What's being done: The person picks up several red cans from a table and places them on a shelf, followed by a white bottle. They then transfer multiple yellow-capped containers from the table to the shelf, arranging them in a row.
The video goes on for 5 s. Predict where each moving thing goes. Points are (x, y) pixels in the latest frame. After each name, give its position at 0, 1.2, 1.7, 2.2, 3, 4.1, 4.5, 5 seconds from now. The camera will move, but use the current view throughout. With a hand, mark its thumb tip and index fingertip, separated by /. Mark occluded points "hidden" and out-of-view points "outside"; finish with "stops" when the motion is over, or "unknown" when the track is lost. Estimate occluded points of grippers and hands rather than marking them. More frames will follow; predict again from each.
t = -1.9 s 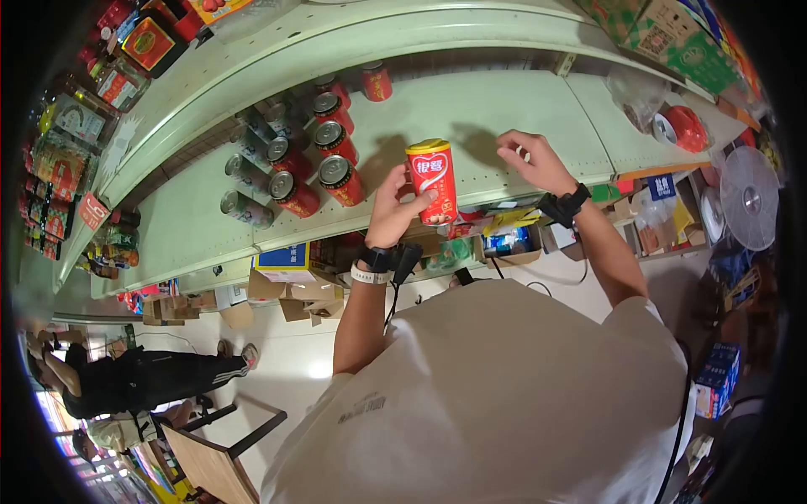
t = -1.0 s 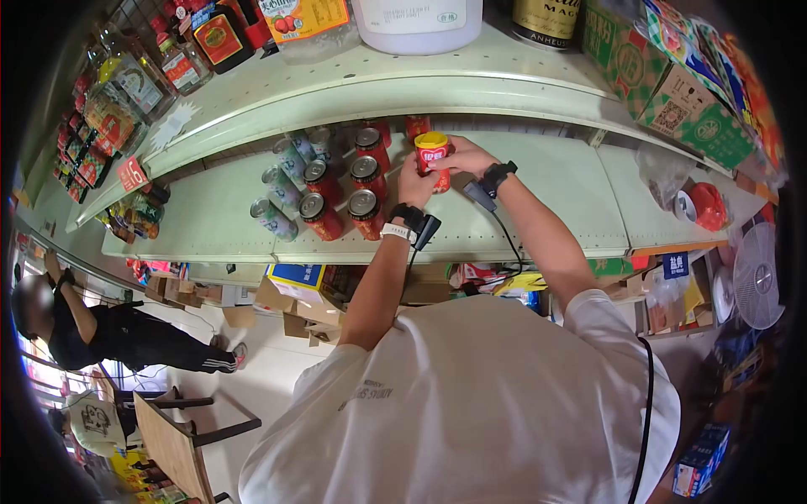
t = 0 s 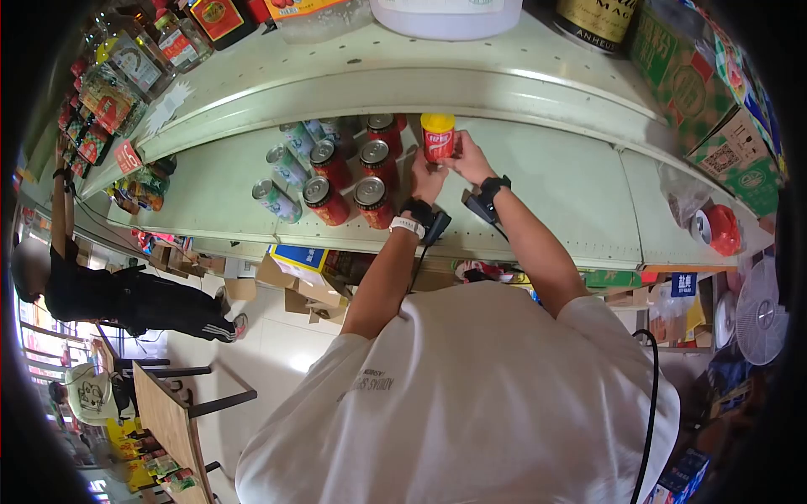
left hand: (446, 167)/(430, 144) (440, 169)/(428, 144) (449, 166)/(418, 141) (452, 142)/(420, 124) (454, 143)/(420, 123) (438, 165)/(427, 144) (439, 164)/(427, 146) (439, 190)/(429, 182)
right hand: (438, 160)/(448, 139) (434, 130)/(437, 109) (431, 133)/(438, 105) (435, 130)/(436, 109) (428, 134)/(425, 124) (445, 157)/(449, 137) (445, 156)/(448, 144) (461, 159)/(462, 157)

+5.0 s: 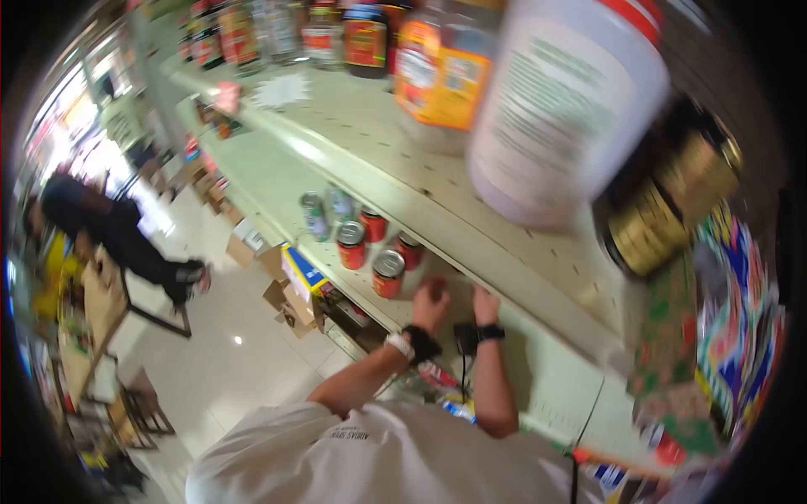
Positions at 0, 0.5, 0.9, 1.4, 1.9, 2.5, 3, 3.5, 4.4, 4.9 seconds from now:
left hand: (445, 293)/(443, 282) (368, 363)/(368, 360) (302, 433)/(302, 428) outside outside outside outside outside outside outside
right hand: (480, 278)/(482, 276) (479, 276)/(477, 273) (375, 338)/(370, 336) outside outside outside outside outside outside outside

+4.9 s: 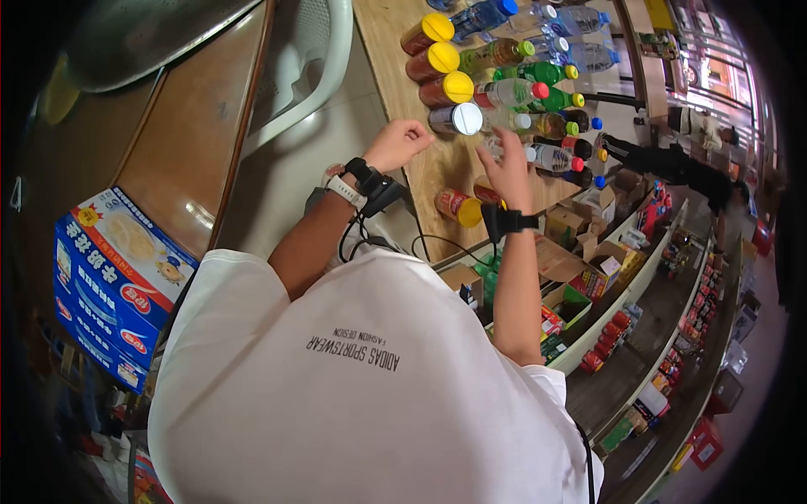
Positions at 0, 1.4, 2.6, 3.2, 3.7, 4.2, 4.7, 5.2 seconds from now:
red can with yellow lid: (446, 89) (427, 129) (504, 296) (511, 351) (521, 355) (560, 328) (592, 309) (600, 294)
left hand: (432, 140)/(425, 145) (417, 114)/(415, 101) (495, 316)/(519, 290) (504, 365)/(524, 349) (519, 373)/(532, 356) (562, 340)/(566, 325) (597, 313)/(598, 304) (606, 299)/(606, 291)
right hand: (480, 148)/(495, 127) (442, 146)/(436, 109) (507, 314)/(528, 294) (516, 369)/(530, 353) (522, 369)/(528, 355) (565, 336)/(567, 328) (600, 316)/(598, 313) (609, 302)/(607, 301)

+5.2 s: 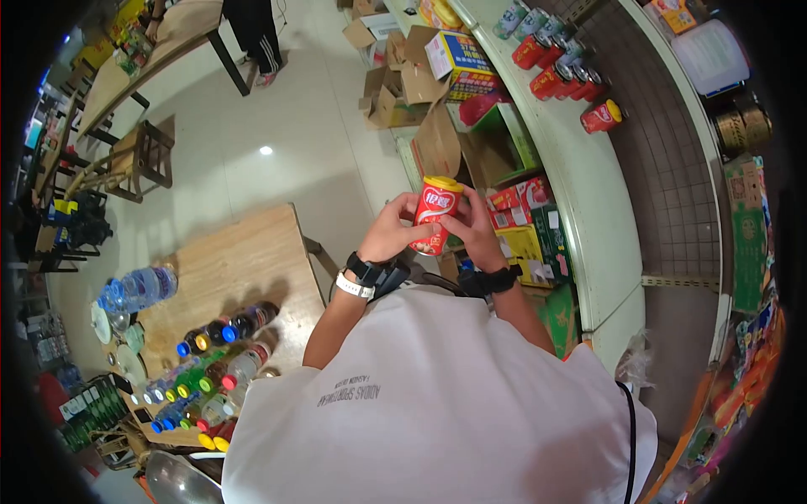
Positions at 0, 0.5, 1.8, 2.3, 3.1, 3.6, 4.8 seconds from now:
red can with yellow lid: (434, 215) (449, 131) (525, 103) (550, 111) (556, 121) (572, 117) (585, 122)
left hand: (435, 228)/(427, 204) (445, 126)/(451, 126) (524, 95)/(529, 116) (553, 102)/(558, 117) (562, 114)/(567, 122) (575, 113)/(581, 120) (570, 130)/(577, 115)
right hand: (444, 217)/(454, 185) (469, 136)/(473, 114) (570, 112)/(553, 95) (593, 128)/(582, 109) (586, 131)/(582, 125) (570, 120)/(579, 125) (571, 123)/(590, 129)

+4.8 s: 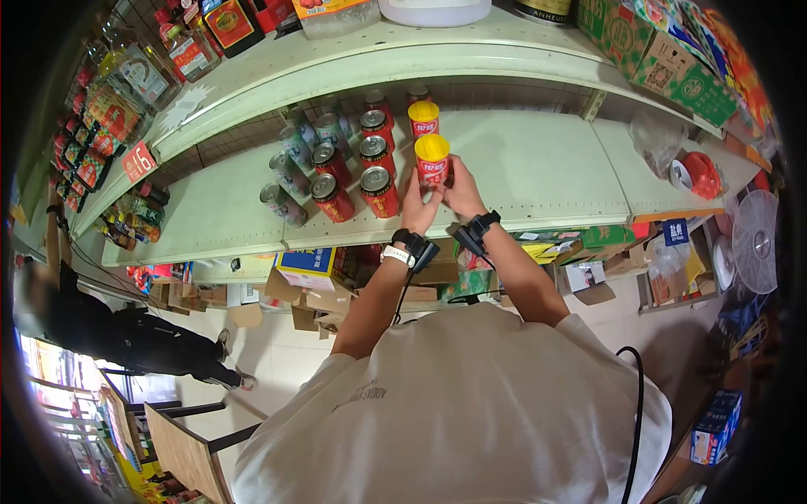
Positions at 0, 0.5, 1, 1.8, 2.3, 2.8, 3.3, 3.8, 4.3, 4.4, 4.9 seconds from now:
left hand: (440, 189)/(419, 165) (437, 198)/(421, 169) (433, 199)/(421, 169) (432, 199)/(419, 170) (432, 198)/(419, 170) (432, 200)/(420, 170) (435, 196)/(414, 168) (433, 199)/(416, 170) (433, 199)/(417, 169) (433, 197)/(416, 170) (436, 204)/(430, 192)
right hand: (432, 183)/(442, 158) (438, 186)/(444, 167) (441, 186)/(444, 166) (440, 186)/(444, 164) (439, 187)/(444, 163) (439, 188)/(445, 164) (440, 188)/(444, 164) (438, 185)/(442, 165) (440, 185)/(445, 165) (439, 184)/(444, 165) (459, 184)/(460, 177)

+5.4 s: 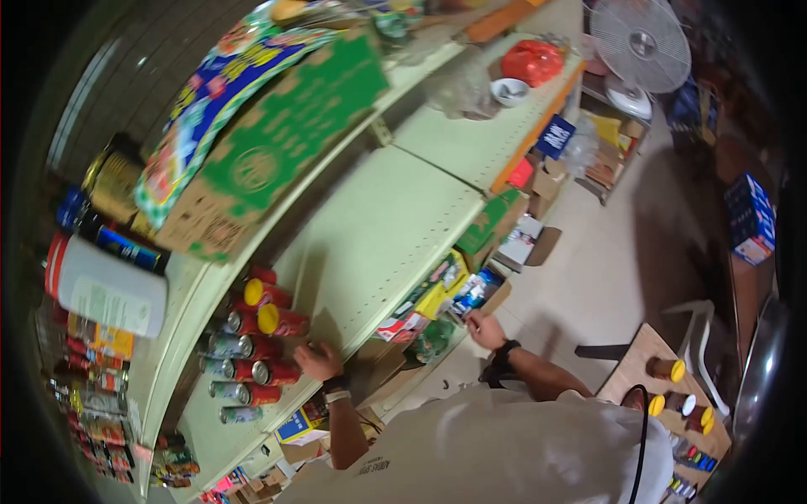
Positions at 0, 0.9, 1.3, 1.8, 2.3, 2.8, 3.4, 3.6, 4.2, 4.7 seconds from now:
left hand: (319, 344)/(310, 341) (614, 278)/(620, 269) (619, 234)/(618, 234) (622, 228)/(615, 234) (576, 238)/(573, 237) (648, 249)/(644, 247) (667, 332)/(664, 332) (674, 344)/(671, 342) (682, 347)/(679, 344) (683, 367)/(681, 364)
right hand: (471, 324)/(468, 321) (588, 328)/(587, 330) (628, 333)/(627, 334) (624, 339)/(634, 350) (633, 325)/(632, 345) (660, 326)/(646, 337) (702, 348)/(694, 358) (722, 369)/(715, 380) (711, 366)/(706, 373) (722, 369)/(716, 370)

